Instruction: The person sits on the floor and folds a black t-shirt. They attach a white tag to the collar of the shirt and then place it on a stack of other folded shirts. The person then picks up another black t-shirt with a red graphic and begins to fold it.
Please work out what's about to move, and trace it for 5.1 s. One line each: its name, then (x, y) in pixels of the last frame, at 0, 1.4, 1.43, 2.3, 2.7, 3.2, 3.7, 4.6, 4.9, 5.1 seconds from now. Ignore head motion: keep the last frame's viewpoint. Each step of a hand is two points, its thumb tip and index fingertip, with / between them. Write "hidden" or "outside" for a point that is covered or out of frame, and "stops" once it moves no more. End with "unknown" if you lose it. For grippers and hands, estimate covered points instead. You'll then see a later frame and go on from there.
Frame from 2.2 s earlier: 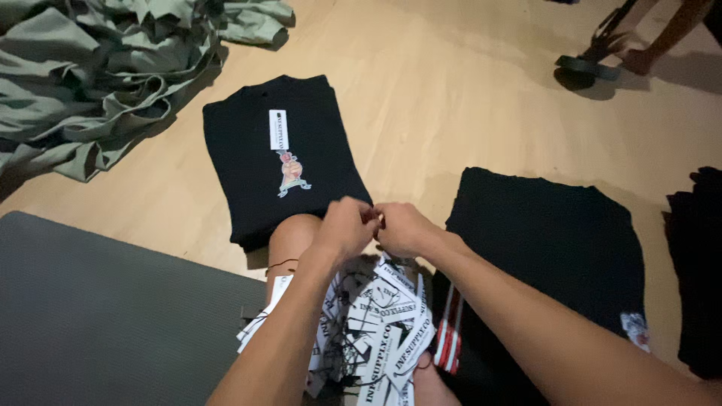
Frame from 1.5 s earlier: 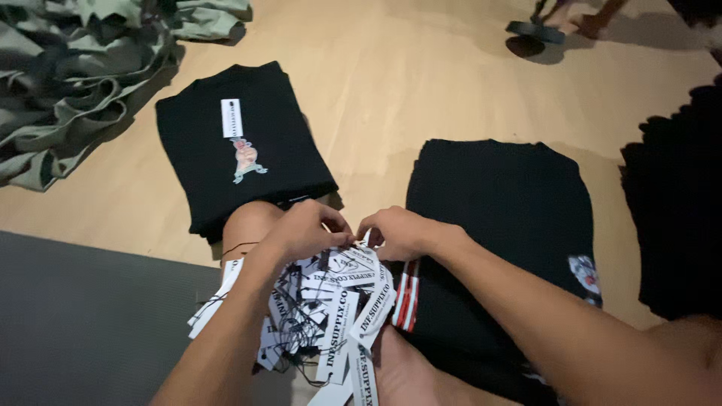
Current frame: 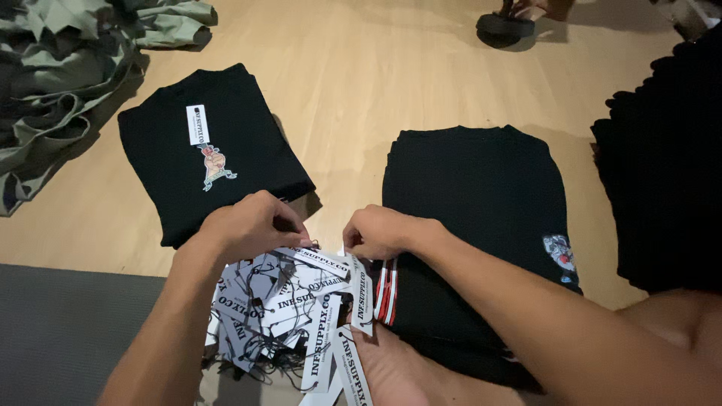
white hang tag with black string: (322, 262) (371, 190) (374, 190) (497, 180) (515, 178) (545, 194) (570, 222) stops
left hand: (301, 238)/(305, 239) (363, 202)/(366, 201) (365, 203)/(368, 204) (491, 176)/(490, 182) (495, 187)/(495, 185) (466, 185)/(472, 181) (483, 169)/(478, 152) (472, 188)/(473, 175) (475, 171)/(465, 156) (477, 163)/(469, 146)
right hand: (350, 251)/(348, 252) (394, 172)/(388, 176) (398, 172)/(391, 174) (504, 133)/(499, 149) (526, 149)/(524, 190) (535, 179)/(542, 194) (496, 155)/(482, 143) (492, 160)/(483, 174) (490, 158)/(480, 168) (489, 158)/(484, 158)

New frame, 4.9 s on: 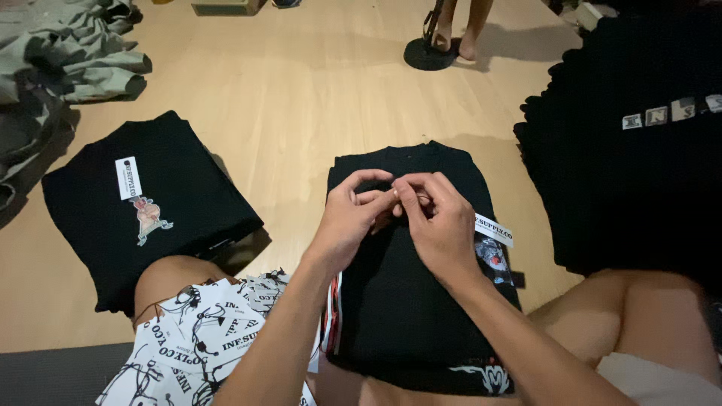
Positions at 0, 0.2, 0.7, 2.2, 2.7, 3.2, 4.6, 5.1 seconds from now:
left hand: (399, 192)/(392, 177) (401, 183)/(394, 167) (403, 174)/(401, 171) (408, 163)/(412, 157) (402, 154)/(407, 157) (403, 149)/(408, 153) (399, 158)/(409, 151) (402, 155)/(407, 161)
right hand: (404, 179)/(401, 188) (405, 179)/(403, 179) (411, 186)/(414, 183) (428, 168)/(432, 172) (432, 153)/(428, 154) (427, 155)/(423, 153) (419, 151)/(421, 150) (419, 151)/(421, 151)

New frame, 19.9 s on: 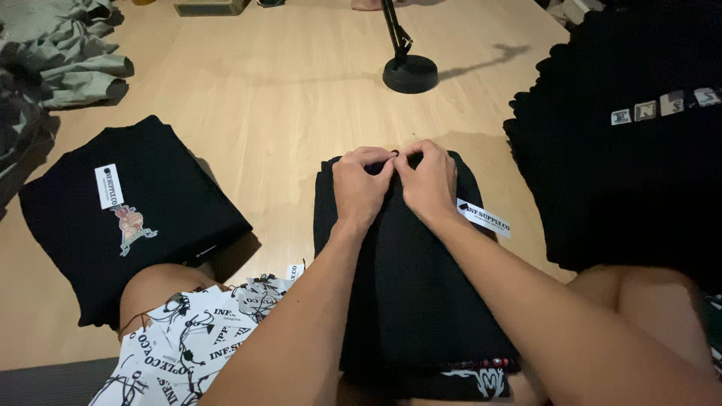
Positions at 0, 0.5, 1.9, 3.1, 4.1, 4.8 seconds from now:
white hang tag with black string: (483, 219) (485, 220) (483, 219) hidden (416, 197) (423, 195)
left hand: (391, 160)/(396, 155) (389, 157)/(392, 156) (361, 141)/(371, 143) (330, 150)/(336, 154) (404, 187)/(407, 202) (415, 214)/(414, 219)
right hand: (400, 155)/(404, 158) (401, 155)/(401, 155) (403, 154)/(404, 156) (412, 170)/(414, 173) (404, 149)/(405, 150) (416, 157)/(408, 152)

